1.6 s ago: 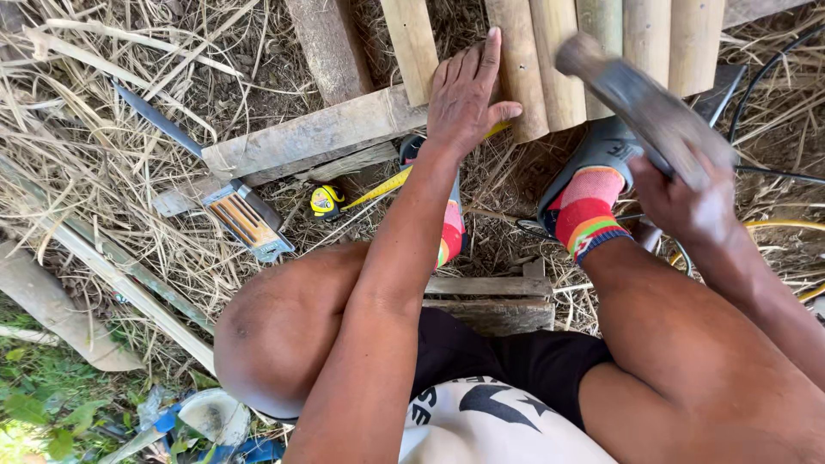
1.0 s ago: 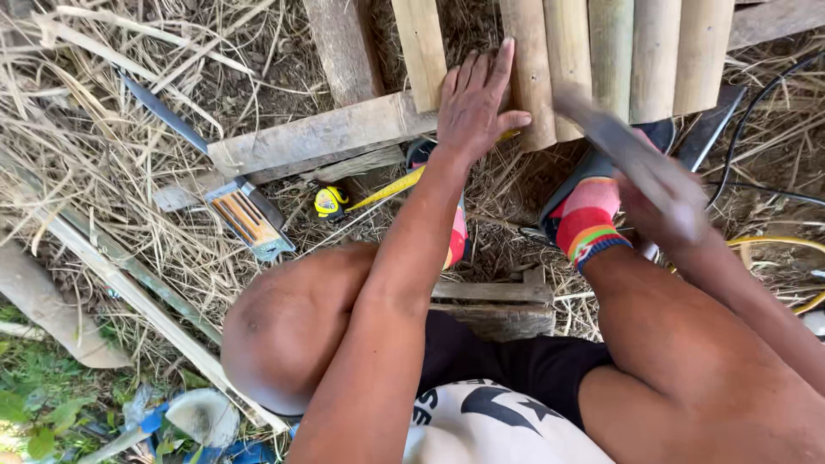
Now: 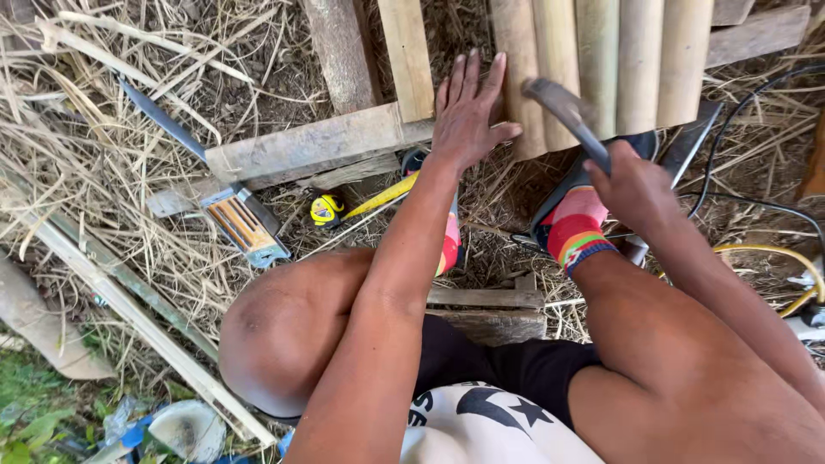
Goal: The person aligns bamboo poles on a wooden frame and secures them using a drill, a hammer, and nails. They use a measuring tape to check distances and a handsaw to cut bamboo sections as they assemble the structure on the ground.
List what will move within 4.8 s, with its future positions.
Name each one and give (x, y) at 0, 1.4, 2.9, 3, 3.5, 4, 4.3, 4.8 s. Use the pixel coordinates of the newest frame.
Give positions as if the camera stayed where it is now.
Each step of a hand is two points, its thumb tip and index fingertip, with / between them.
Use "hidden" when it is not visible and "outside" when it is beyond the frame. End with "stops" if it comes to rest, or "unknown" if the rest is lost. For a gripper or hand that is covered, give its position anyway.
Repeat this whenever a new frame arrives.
claw hammer: (580, 129) (614, 111) (628, 116) (626, 115) (625, 122) stops
pale bamboo slat: (407, 58) (407, 58) (501, 59) (498, 58) (497, 39) (487, 47) (492, 56) (488, 62)
yellow tape measure: (326, 209) (314, 231) (337, 204) stops
left hand: (519, 135)/(499, 55) (472, 197)/(465, 196) outside outside outside outside outside outside
right hand: (588, 166)/(615, 164) (602, 158)/(609, 169) (612, 153)/(619, 162) (611, 153)/(618, 163) (611, 160)/(617, 171) stops

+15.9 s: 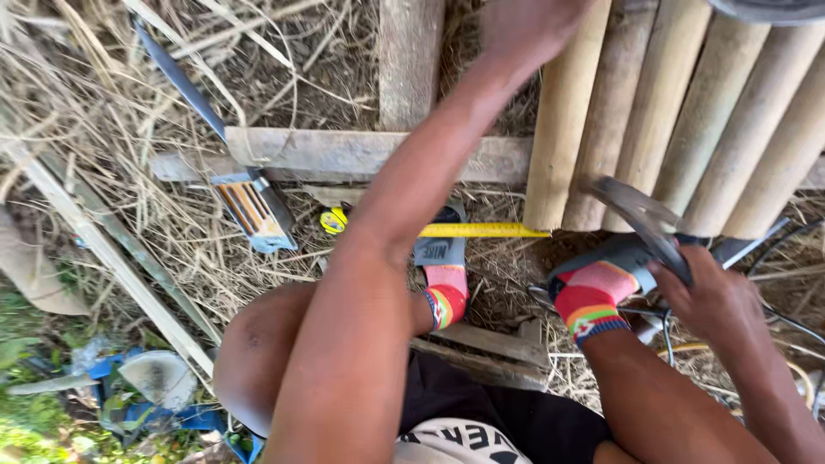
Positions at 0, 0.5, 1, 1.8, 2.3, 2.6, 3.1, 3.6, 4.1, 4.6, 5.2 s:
claw hammer: (648, 232) (671, 229) (685, 216) (734, 215) (682, 188) (648, 171) (641, 208) (517, 186) (564, 188) (597, 206) (516, 88)
machete: (217, 125) (217, 125) (217, 125) (203, 130) (207, 130) (202, 115) stops
blue and orange pack of bits: (253, 210) (253, 210) (253, 210) (253, 210) (254, 186) stops
right hand: (652, 272)/(677, 256) (665, 272)/(683, 268) (686, 294)/(690, 277) (692, 263)/(716, 250) (720, 257)/(750, 248) (660, 282)/(700, 260) (620, 257)/(653, 251) (522, 233)/(544, 230) (550, 240)/(574, 239) (565, 261)/(592, 263) (524, 159)/(549, 135)

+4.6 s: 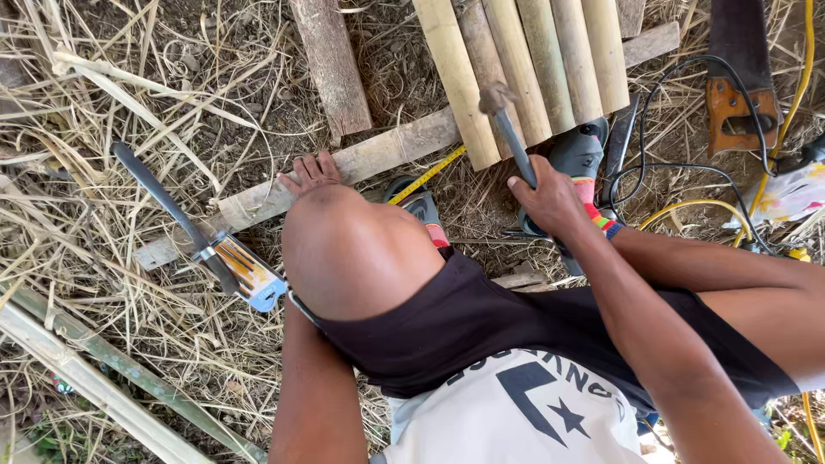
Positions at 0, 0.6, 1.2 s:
claw hammer: (511, 135) (424, 84) (535, 243)
right hand: (512, 181)/(530, 177) (450, 125)/(458, 106) (480, 206)/(481, 191)

